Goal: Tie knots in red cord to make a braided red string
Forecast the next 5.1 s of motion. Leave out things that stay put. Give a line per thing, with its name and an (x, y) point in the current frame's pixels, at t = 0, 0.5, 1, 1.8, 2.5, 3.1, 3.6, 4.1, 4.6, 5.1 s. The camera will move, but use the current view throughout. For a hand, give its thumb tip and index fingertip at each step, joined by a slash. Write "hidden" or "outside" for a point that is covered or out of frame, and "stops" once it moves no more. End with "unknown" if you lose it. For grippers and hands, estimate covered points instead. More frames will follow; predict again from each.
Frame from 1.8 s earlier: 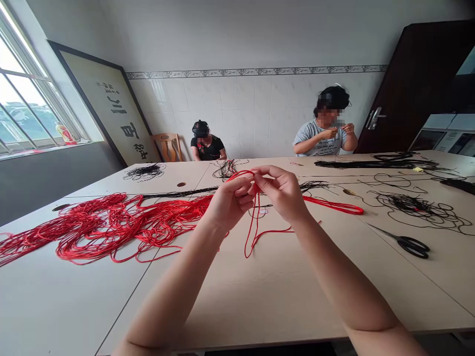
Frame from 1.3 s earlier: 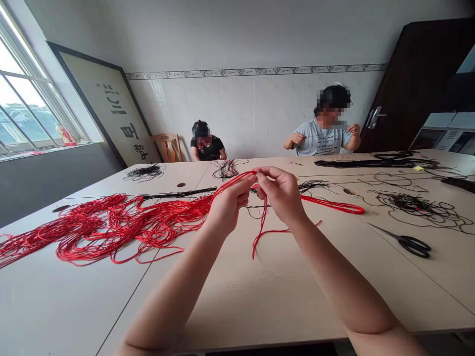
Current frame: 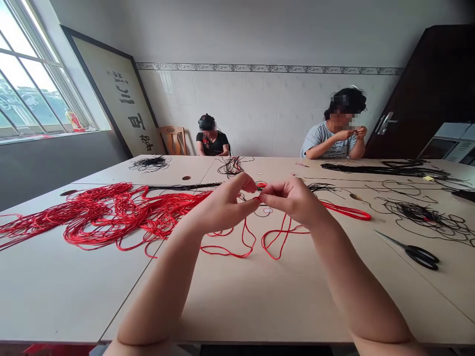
single red cord strand: (252, 210) (259, 205) (259, 207) (261, 201) (267, 208) (270, 210) (270, 210) (266, 205) (258, 200) (253, 195)
left hand: (261, 200)/(258, 195) (264, 203)/(255, 212) (257, 206)/(252, 215) (255, 200)/(250, 208) (259, 204)/(255, 214) (259, 204)/(255, 214) (260, 203)/(256, 214) (256, 200)/(254, 211) (248, 192)/(244, 201) (238, 181)/(237, 189)
right hand: (260, 199)/(258, 204) (263, 204)/(264, 210) (263, 208)/(262, 212) (262, 198)/(262, 206) (272, 198)/(272, 206) (269, 200)/(272, 210) (265, 204)/(262, 212) (272, 203)/(277, 201) (281, 206)/(287, 207) (262, 181)/(260, 184)

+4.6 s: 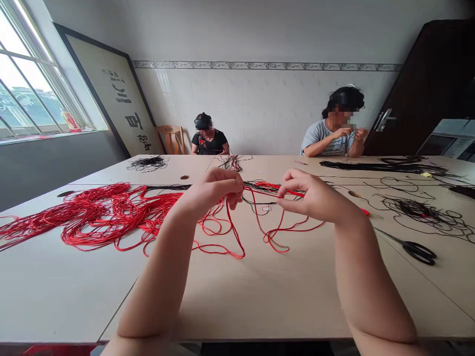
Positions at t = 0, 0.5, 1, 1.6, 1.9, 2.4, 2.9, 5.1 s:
single red cord strand: (254, 198) (249, 193) (250, 194) (259, 203) (260, 204) (268, 216) (268, 215) (247, 195)
left hand: (243, 190)/(239, 199) (234, 179)/(232, 188) (241, 186)/(240, 195) (256, 201)/(256, 210) (261, 201)/(259, 213) (266, 215)/(261, 222) (266, 217)/(264, 224) (238, 187)/(233, 196)
right hand: (277, 203)/(283, 205) (258, 179)/(257, 182) (262, 197)/(261, 200) (259, 199)/(259, 197) (262, 200)/(262, 199) (265, 208)/(265, 211) (269, 200)/(271, 200) (444, 143)/(398, 152)

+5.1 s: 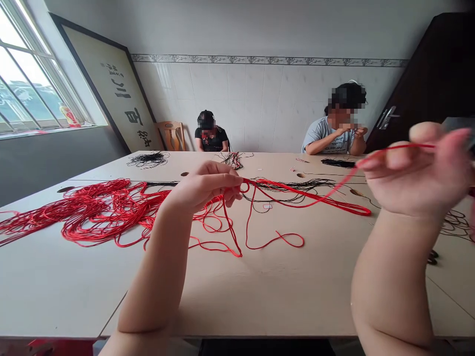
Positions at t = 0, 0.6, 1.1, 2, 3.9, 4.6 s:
single red cord strand: (251, 193) (254, 201) (249, 215) (259, 205) (262, 198) (266, 199)
left hand: (242, 184)/(237, 193) (253, 184)/(248, 193) (251, 183)/(247, 190) (254, 176)/(248, 185) (255, 176)/(252, 184) (264, 179)/(260, 186)
right hand: (465, 139)/(411, 149) (284, 187)/(287, 193) (296, 249)/(296, 245) (267, 195)/(263, 193) (419, 314)/(362, 273) (275, 213)/(288, 220)

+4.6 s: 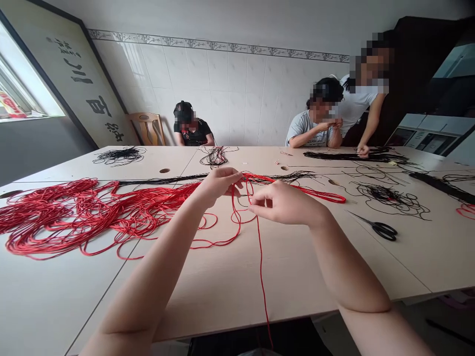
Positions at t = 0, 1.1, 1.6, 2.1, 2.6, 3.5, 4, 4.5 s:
single red cord strand: (247, 195) (257, 196) (257, 197) (258, 203) (261, 203) (255, 200) stops
left hand: (245, 174)/(241, 182) (253, 181)/(255, 187) (254, 180)/(259, 190) (261, 188)/(259, 200) (266, 195)/(263, 205) (251, 183)/(247, 195) (249, 175)/(249, 187) (256, 179)/(247, 193)
right hand: (255, 209)/(268, 214) (261, 175)/(251, 179) (261, 195)/(259, 184) (270, 178)/(270, 171) (267, 175)/(266, 171) (262, 171)/(270, 172) (245, 186)/(248, 192) (253, 186)/(254, 195)

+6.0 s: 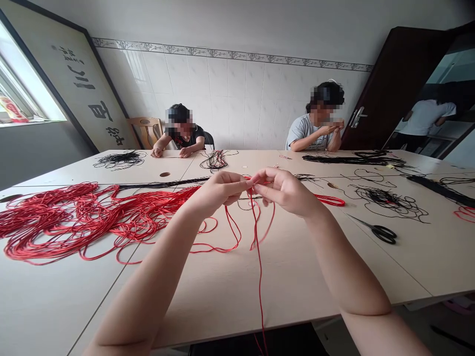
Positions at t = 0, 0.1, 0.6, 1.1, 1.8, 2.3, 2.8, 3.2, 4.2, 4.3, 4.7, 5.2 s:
single red cord strand: (252, 199) (252, 199) (252, 201) (254, 203) (249, 201) (248, 201) (246, 196) (247, 200) (247, 201) (247, 204) (238, 197) (238, 197)
left hand: (255, 184)/(241, 198) (256, 186)/(241, 200) (255, 193)/(247, 205) (255, 195)/(247, 208) (254, 190)/(240, 200) (251, 180)/(240, 194) (247, 176)/(236, 190) (249, 187)/(239, 196) (246, 171)/(237, 185) (246, 171)/(237, 186) (239, 169)/(231, 185) (241, 175)/(232, 186)
right hand: (255, 187)/(250, 186) (255, 191)/(253, 191) (259, 197)/(253, 196) (259, 197)/(251, 194) (254, 180)/(259, 176) (249, 192)/(260, 201) (255, 178)/(251, 181) (249, 185)/(251, 196) (237, 193)/(243, 195) (237, 197)/(240, 204) (247, 175)/(266, 193) (239, 196)/(262, 206)

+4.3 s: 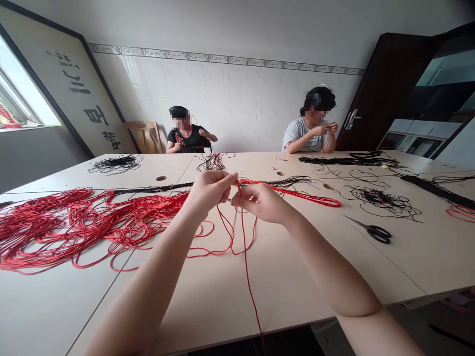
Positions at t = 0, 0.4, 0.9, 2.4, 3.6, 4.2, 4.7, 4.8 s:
single red cord strand: (241, 209) (233, 202) (232, 201) (267, 207) (239, 199) (241, 196) (249, 202) (250, 202)
left hand: (240, 176)/(231, 190) (233, 174)/(225, 189) (236, 179)/(226, 190) (264, 217)/(246, 220) (237, 181)/(230, 196) (242, 183)/(226, 196) (246, 191)/(231, 204) (246, 191)/(231, 204)
right hand: (231, 202)/(234, 209) (241, 180)/(260, 197) (233, 201)/(256, 210) (269, 168)/(286, 180) (251, 187)/(279, 195) (255, 191)/(283, 197) (247, 198)/(245, 206) (248, 193)/(248, 203)

